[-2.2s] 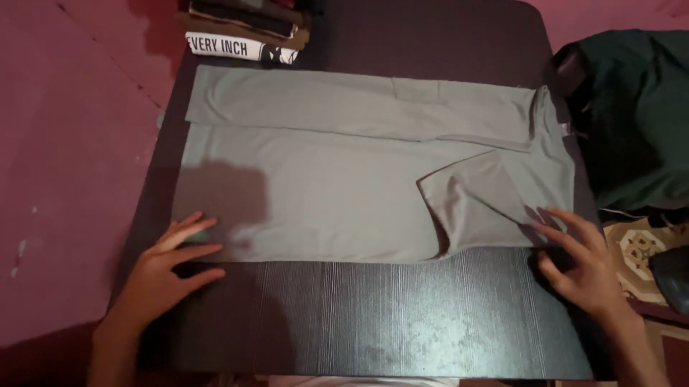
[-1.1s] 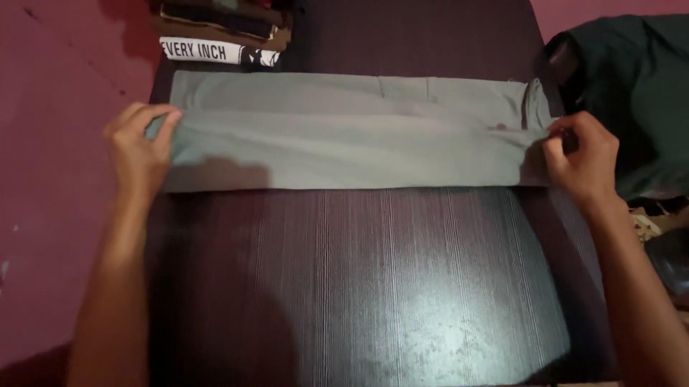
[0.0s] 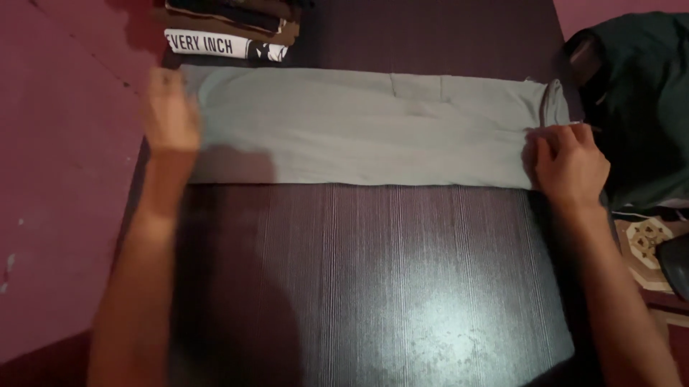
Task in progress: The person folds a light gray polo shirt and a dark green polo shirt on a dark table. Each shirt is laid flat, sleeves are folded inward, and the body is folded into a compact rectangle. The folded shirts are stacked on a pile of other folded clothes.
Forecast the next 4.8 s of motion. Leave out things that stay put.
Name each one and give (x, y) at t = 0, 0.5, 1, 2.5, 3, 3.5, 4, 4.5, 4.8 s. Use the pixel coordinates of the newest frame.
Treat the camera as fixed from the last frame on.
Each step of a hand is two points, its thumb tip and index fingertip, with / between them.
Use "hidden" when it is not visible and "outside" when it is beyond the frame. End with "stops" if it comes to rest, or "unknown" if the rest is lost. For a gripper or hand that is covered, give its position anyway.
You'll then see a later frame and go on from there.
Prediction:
light gray shirt: (371, 128) (374, 128) (370, 130) (376, 169) (401, 179) (403, 168) (393, 157) (399, 163) (398, 171)
left hand: (181, 105)/(183, 78) (321, 162)/(299, 119) (268, 152)/(230, 117) (342, 272)/(342, 225) (417, 340)/(413, 275) (408, 364)/(419, 294) (378, 287)/(392, 264) (371, 316)/(381, 287) (361, 338)/(369, 318)
right hand: (542, 142)/(546, 135) (462, 156)/(483, 122) (475, 160)/(498, 127) (417, 115)/(445, 93) (406, 115)/(415, 75) (410, 186)/(411, 161) (402, 333)/(413, 264) (430, 330)/(413, 294) (435, 351)/(416, 325)

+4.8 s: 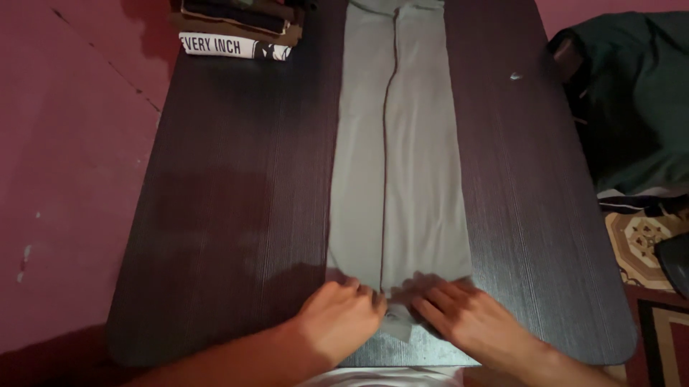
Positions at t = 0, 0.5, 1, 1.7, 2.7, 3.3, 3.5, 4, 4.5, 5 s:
light gray shirt: (397, 156) (402, 166) (411, 134) (402, 124) (399, 121) (396, 116) (395, 117) (396, 117) (396, 108) (398, 117)
left hand: (363, 313)/(371, 295) (336, 287)/(384, 292) (370, 79)/(382, 47) (360, 100)/(361, 87) (344, 93)/(339, 83) (395, 120)/(390, 90) (407, 128)/(374, 95) (388, 120)/(355, 89) (425, 170)/(397, 124) (385, 195)/(356, 147)
right hand: (434, 323)/(415, 299) (488, 325)/(459, 316) (472, 118)/(458, 116) (445, 128)/(450, 107) (451, 97)/(459, 91) (397, 120)/(402, 86) (396, 121)/(409, 88) (406, 116)/(423, 86) (396, 164)/(408, 126) (424, 190)/(445, 146)

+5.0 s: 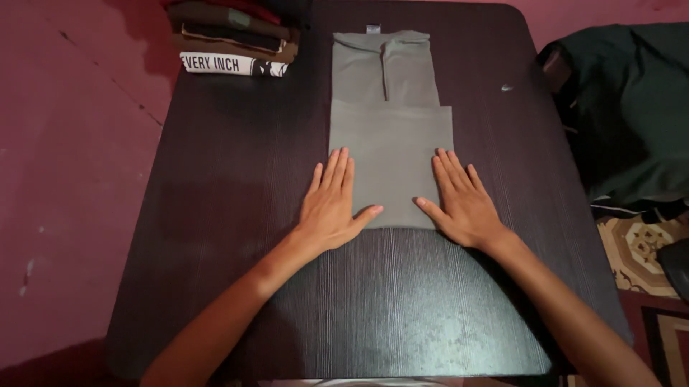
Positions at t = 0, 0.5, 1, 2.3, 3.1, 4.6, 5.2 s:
light gray shirt: (390, 132) (389, 143) (390, 206) (393, 185) (384, 186) (389, 194) (389, 196)
left hand: (379, 209)/(350, 162) (385, 241)/(352, 178) (385, 332)/(370, 262) (352, 142)/(356, 104) (390, 232)/(361, 183) (367, 150)/(331, 124) (391, 169)/(387, 138)
right hand: (417, 202)/(437, 158) (419, 217)/(438, 172) (418, 302)/(438, 247) (424, 137)/(435, 108) (388, 233)/(407, 181) (401, 155)/(427, 129) (394, 173)/(403, 142)

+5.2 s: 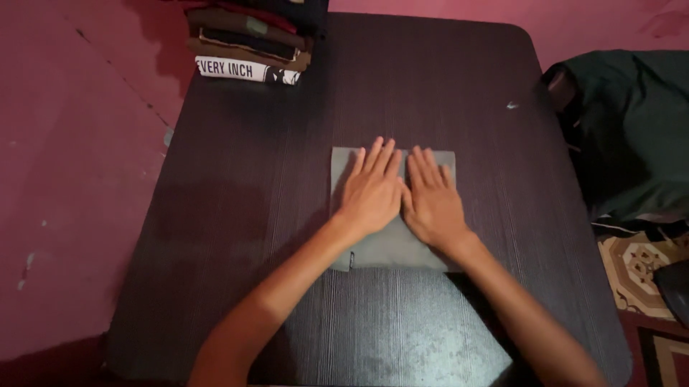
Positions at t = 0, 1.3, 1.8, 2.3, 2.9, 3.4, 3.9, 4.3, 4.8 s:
light gray shirt: (395, 209) (377, 178) (380, 151) (381, 145) (382, 162) (378, 204) (371, 221) (370, 209) (368, 201)
left hand: (398, 182)/(396, 152) (368, 159)/(348, 126) (341, 183)/(342, 168) (343, 176)/(342, 177) (335, 188)/(343, 154) (318, 203)/(325, 186) (329, 183)/(333, 168) (337, 169)/(331, 140) (361, 199)/(333, 163)
right hand: (401, 186)/(412, 156) (365, 255)/(355, 219) (397, 195)/(385, 185) (368, 216)/(368, 170) (396, 191)/(377, 172) (432, 218)/(415, 197) (412, 191)/(407, 172) (405, 174)/(418, 143) (388, 181)/(407, 148)

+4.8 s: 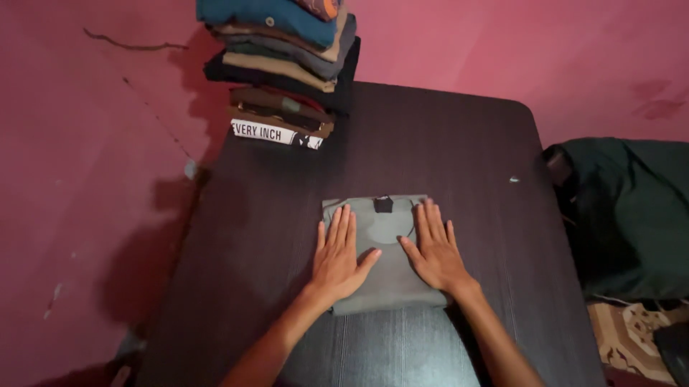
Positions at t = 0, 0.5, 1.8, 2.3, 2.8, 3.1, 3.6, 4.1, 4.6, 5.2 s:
light gray shirt: (383, 254) (384, 255) (304, 4) outside outside outside outside outside outside outside
left hand: (377, 252)/(352, 215) (347, 239)/(324, 207) outside unknown
right hand: (403, 236)/(421, 206) (418, 245)/(435, 217) (378, 25)/outside outside outside outside outside (311, 30)/outside (315, 23)/outside (312, 50)/outside

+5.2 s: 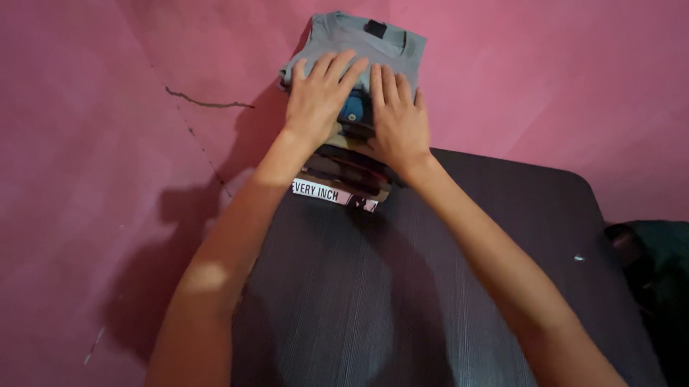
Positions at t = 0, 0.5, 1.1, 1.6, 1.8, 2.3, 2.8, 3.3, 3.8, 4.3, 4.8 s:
dark green shirt: (660, 288) (660, 288) (660, 288) (660, 288) (660, 288) (660, 288) (660, 288) outside outside outside (652, 354)
left hand: (331, 107)/(361, 57) (331, 110)/(360, 56) (346, 110)/(355, 61) (451, 293)/(447, 261) (490, 325)/(484, 295) outside/(584, 353) (663, 338)/(642, 307) (676, 306)/(641, 288) (662, 273)/(647, 271) (616, 254)/(605, 251) (527, 256)/(516, 244)
right hand: (372, 130)/(379, 63) (378, 118)/(378, 64) (390, 147)/(385, 101) (464, 295)/(476, 286) (509, 335)/(520, 323) outside outside outside outside outside outside

